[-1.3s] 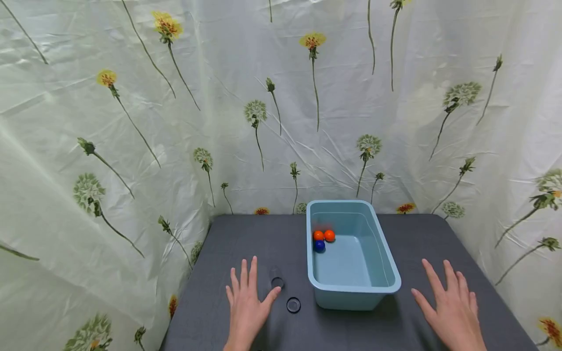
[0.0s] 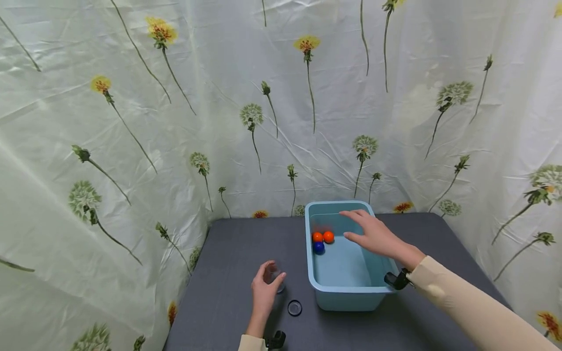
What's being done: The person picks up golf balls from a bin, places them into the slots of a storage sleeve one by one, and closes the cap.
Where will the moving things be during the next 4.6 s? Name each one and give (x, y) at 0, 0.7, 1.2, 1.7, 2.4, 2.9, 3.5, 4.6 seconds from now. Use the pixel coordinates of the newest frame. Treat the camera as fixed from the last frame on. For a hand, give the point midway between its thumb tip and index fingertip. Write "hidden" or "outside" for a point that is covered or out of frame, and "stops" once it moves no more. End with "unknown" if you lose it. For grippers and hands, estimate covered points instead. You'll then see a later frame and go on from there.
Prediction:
orange golf ball: (328, 236) (328, 236) (328, 236) (329, 240) (333, 244) (335, 242) (333, 241) (315, 251)
right hand: (340, 226) (327, 228) (324, 236) (327, 243) (331, 248) (334, 246) (331, 244) (312, 252)

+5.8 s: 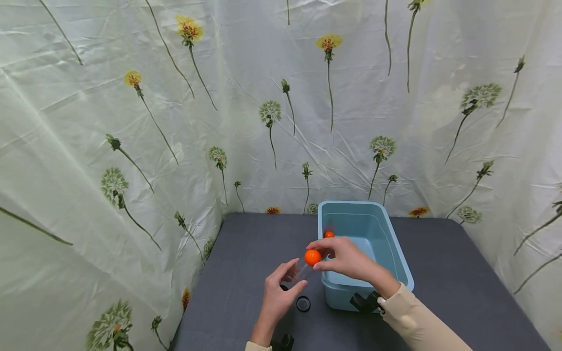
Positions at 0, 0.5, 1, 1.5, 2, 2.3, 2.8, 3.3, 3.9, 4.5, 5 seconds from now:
clear plastic golf ball sleeve: (298, 271) (298, 272) (300, 270) (298, 268) (294, 265) (292, 263) (287, 263) (289, 263) (292, 264) stops
orange golf ball: (313, 257) (310, 261) (287, 282) (287, 281) (285, 277) (283, 275) (278, 275) (280, 274) (283, 276) stops
left hand: (300, 272) (300, 272) (299, 270) (297, 269) (291, 266) (290, 265) (286, 265) (287, 265) (291, 266) stops
right hand: (308, 262) (310, 261) (319, 247) (328, 230) (327, 230) (326, 237) (330, 247) (331, 255) (336, 254) stops

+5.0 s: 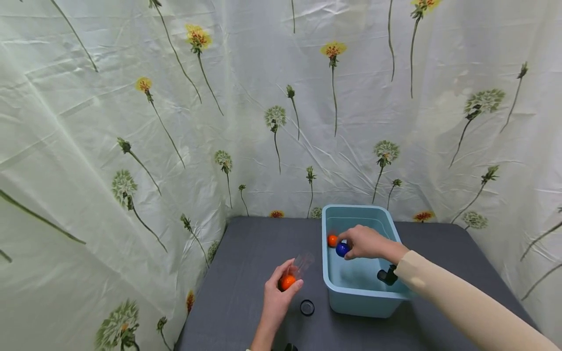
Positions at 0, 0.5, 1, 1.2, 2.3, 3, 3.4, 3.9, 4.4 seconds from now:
blue golf ball: (342, 250) (342, 248) (338, 252) (334, 254) (321, 261) (304, 280) (304, 281) (300, 277) (298, 274)
left hand: (296, 272) (300, 273) (302, 274) (303, 275) (304, 278) (306, 279) (305, 279) (301, 276) (300, 274)
right hand: (339, 254) (337, 253) (333, 257) (330, 259) (317, 266) (324, 254) (330, 239) (330, 235) (332, 242)

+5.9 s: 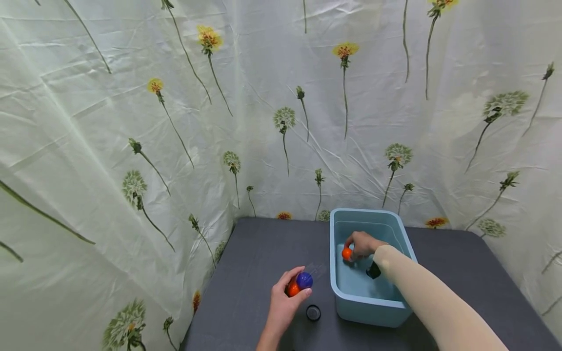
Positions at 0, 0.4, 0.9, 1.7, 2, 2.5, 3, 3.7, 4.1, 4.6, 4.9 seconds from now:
clear plastic golf ball sleeve: (306, 279) (308, 282) (311, 282) (314, 282) (313, 282) (312, 283) (311, 283) (287, 284) (271, 286) (268, 292) (268, 293)
orange golf ball: (294, 289) (295, 291) (298, 292) (302, 292) (301, 292) (299, 293) (298, 294) (277, 295) (262, 298) (260, 304) (260, 305)
blue golf ball: (305, 281) (306, 283) (308, 284) (312, 283) (312, 284) (310, 284) (308, 285) (286, 285) (271, 287) (267, 293) (267, 294)
orange golf ball: (347, 253) (352, 252) (353, 251) (349, 257) (343, 264) (332, 268) (325, 272) (294, 277) (276, 277) (272, 284) (272, 284)
left hand: (305, 280) (308, 282) (310, 283) (313, 283) (314, 283) (312, 284) (310, 284) (286, 284) (270, 285) (266, 292) (267, 294)
right hand: (347, 257) (350, 255) (349, 254) (345, 260) (339, 267) (328, 272) (323, 273) (309, 302) (296, 324) (305, 316) (308, 315)

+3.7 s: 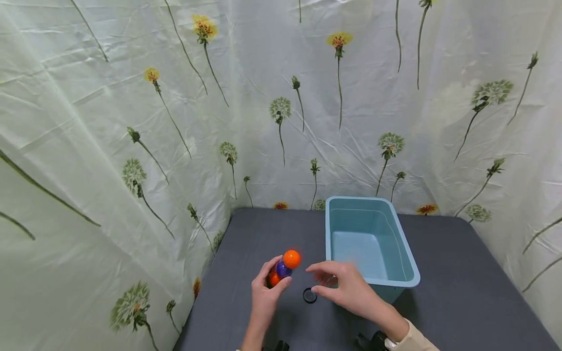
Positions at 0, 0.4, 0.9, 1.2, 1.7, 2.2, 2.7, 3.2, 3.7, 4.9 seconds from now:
clear plastic golf ball sleeve: (284, 268) (270, 271) (266, 276) (266, 277) (271, 278) (277, 277) (280, 279) (291, 285) (299, 288) (308, 293)
black round cap: (310, 295) (310, 295) (310, 295) (310, 295) (307, 300) (308, 310) (301, 302) (313, 285) (322, 280) (326, 285)
orange golf ball: (275, 279) (261, 281) (258, 288) (259, 289) (263, 288) (269, 288) (272, 289) (280, 293) (288, 295) (295, 299)
blue golf ball: (284, 269) (269, 271) (265, 277) (265, 278) (270, 279) (276, 278) (280, 281) (290, 286) (298, 288) (308, 293)
orange golf ball: (292, 259) (275, 260) (271, 266) (271, 267) (276, 268) (282, 269) (286, 271) (298, 278) (309, 282) (318, 288)
left hand: (284, 269) (268, 270) (264, 277) (265, 278) (269, 277) (276, 277) (279, 280) (290, 284) (299, 289) (310, 294)
right hand: (305, 283) (294, 305) (302, 299) (304, 299) (303, 306) (303, 316) (297, 306) (308, 289) (316, 282) (318, 290)

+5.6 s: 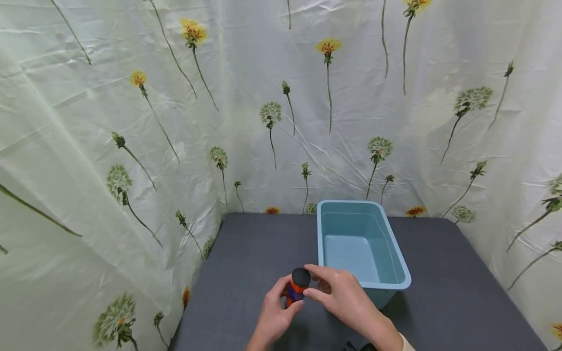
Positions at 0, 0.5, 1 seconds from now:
clear plastic golf ball sleeve: (296, 291) (295, 275) (299, 279)
black round cap: (301, 277) (295, 265) (299, 270)
blue golf ball: (295, 292) (296, 280) (299, 283)
orange golf ball: (299, 285) (295, 273) (299, 278)
left hand: (299, 289) (299, 277) (302, 281)
right hand: (303, 283) (345, 274) (371, 270)

